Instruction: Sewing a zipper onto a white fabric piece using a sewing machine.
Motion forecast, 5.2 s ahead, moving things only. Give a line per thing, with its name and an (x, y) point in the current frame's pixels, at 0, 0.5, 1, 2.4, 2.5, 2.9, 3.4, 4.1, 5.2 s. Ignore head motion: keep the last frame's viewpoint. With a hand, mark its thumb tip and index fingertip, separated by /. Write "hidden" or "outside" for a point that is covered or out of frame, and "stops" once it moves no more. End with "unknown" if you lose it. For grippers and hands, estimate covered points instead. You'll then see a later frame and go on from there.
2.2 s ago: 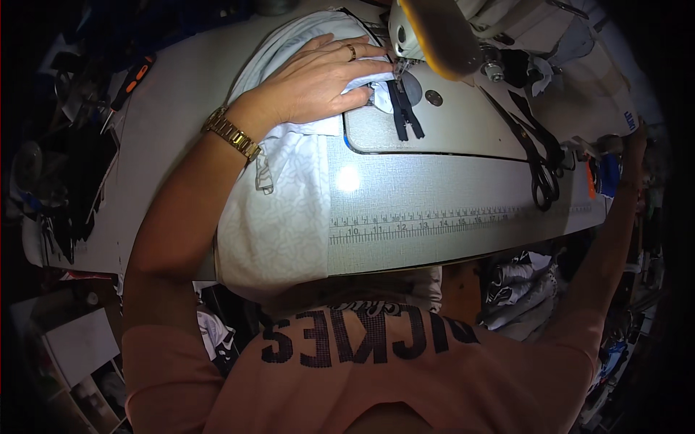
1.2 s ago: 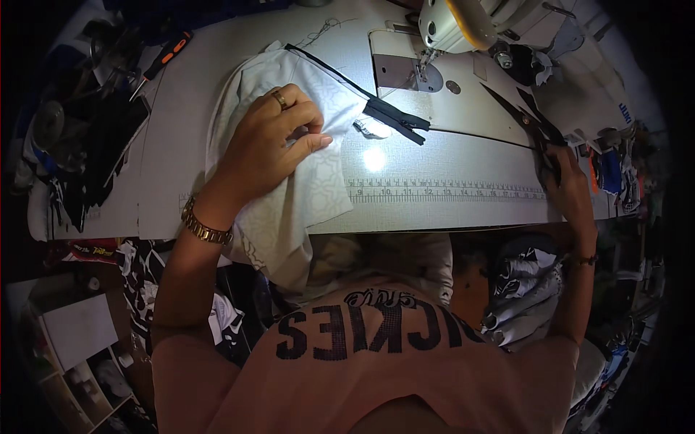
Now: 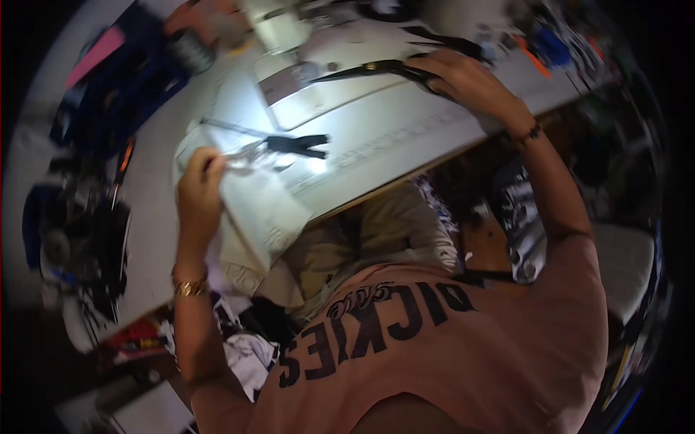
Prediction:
white patterned fabric with black zipper: (248, 212) (293, 208) (307, 203) (283, 165) (283, 167) (262, 211) (240, 300) stops
large black scissors: (386, 71) (433, 61) stops
white fabric panel with World Pool lettering: hidden hidden hidden hidden hidden hidden (245, 345) (245, 345) (193, 238)
small white fabric piece: hidden hidden hidden hidden hidden hidden (223, 370) (222, 420) hidden
left hand: (219, 159)/(218, 163) (135, 70)/(138, 73) (58, 157)/(56, 130) (316, 176)/(317, 136) (317, 178)/(319, 138) (251, 196)/(245, 169) (256, 354)/(236, 354) outside (42, 197)/(51, 192)
right hand: (432, 82)/(408, 55) (287, 201)/(276, 169) outside (362, 131)/(333, 126) (366, 131)/(336, 127) (402, 113)/(381, 109) (466, 68)/(450, 58) (448, 92)/(431, 77) (376, 196)/(362, 191)

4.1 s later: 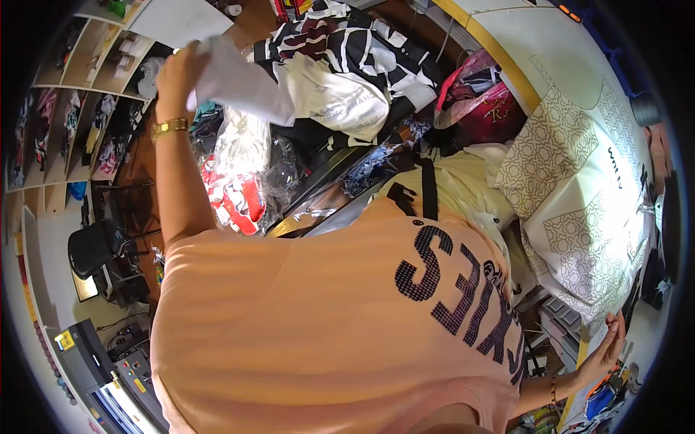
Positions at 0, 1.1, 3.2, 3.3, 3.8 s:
white fabric panel with World Pool lettering: (335, 100) (571, 102) (600, 210) (593, 205) (628, 201)
right hand: (614, 328)/(620, 314) (611, 298)/(611, 285) (641, 233)/(639, 219) (634, 230)/(632, 219) (656, 286)/(660, 255)

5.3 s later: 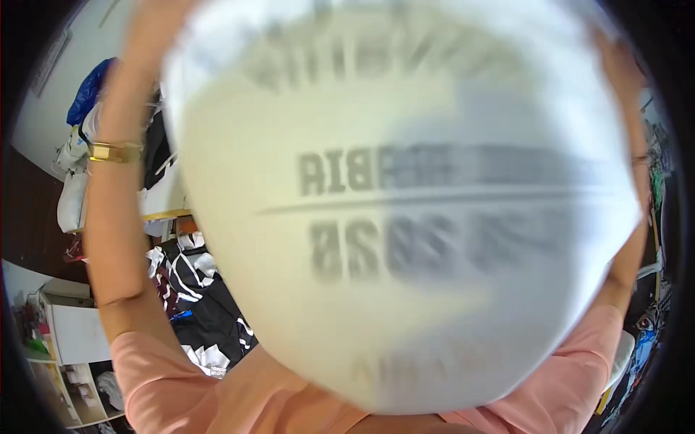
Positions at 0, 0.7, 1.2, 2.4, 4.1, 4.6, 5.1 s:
white patterned fabric with black zipper: (312, 204) (312, 204) (312, 204) (362, 119) (266, 286) (327, 82) (285, 157)
white fabric panel with World Pool lettering: (402, 195) (369, 168) (384, 182) (362, 179) (287, 257) (332, 79) (285, 157)
left hand: outside (345, 106)/(345, 105) (343, 110)/(338, 104) (300, 138)/(292, 128) (107, 295)/(107, 244) (73, 76)/(87, 64) (144, 257)/(145, 250)
right hand: (558, 34)/(559, 8) (446, 105)/(437, 92) (452, 106)/(444, 92) (440, 149)/(431, 135) (574, 146)/(563, 106) outside (456, 137)/(447, 112)

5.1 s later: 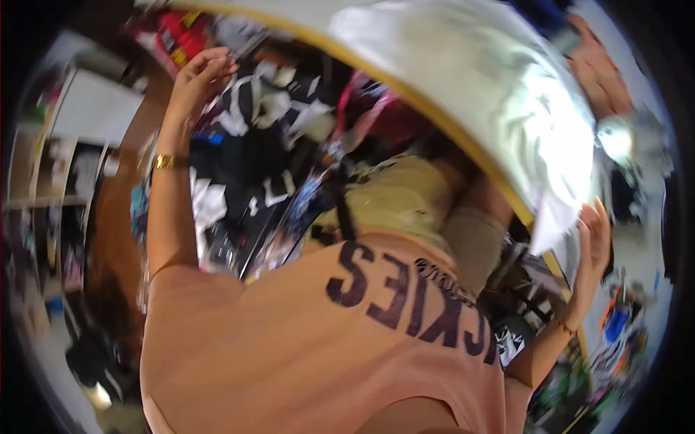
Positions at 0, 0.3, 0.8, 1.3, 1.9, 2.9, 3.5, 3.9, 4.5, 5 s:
white patterned fabric with black zipper: (500, 109) (500, 109) (500, 109) (500, 109) (525, 105) (499, 80) (522, 108) (541, 216) (507, 395) hidden
white fabric panel with World Pool lettering: (500, 109) (500, 109) (500, 109) (500, 109) (525, 105) (499, 80) (522, 108) (541, 216) (507, 395) hidden
small white fabric piece: (208, 201) (208, 201) (176, 194) (125, 118) hidden hidden hidden hidden hidden hidden
left hand: (220, 57)/(225, 51) (199, 155)/(195, 153) (197, 206)/(167, 193) (127, 133)/(122, 122) (509, 143)/(525, 113) (411, 82)/(413, 71) (449, 61)/(448, 39) (463, 213)/(468, 184) (410, 230)/(437, 224) (395, 234)/(408, 215)
right hand: (583, 228)/(594, 205) (576, 222)/(578, 207) (574, 223)/(575, 210) (571, 224)/(572, 213) (560, 250)/(582, 221) (544, 166)/(547, 124) (559, 125)/(564, 107) (492, 224)/(488, 191) (499, 402)/(505, 411) (512, 367)/(522, 359)

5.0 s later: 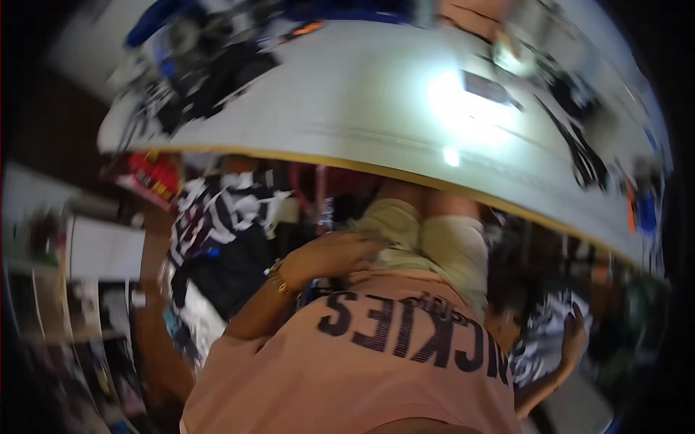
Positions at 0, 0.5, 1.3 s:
left hand: (371, 267)/(378, 245) (202, 136)/(208, 137) (180, 113)/(159, 124)
right hand: (570, 321)/(576, 308) (537, 173)/(533, 158) (527, 163)/(520, 154)

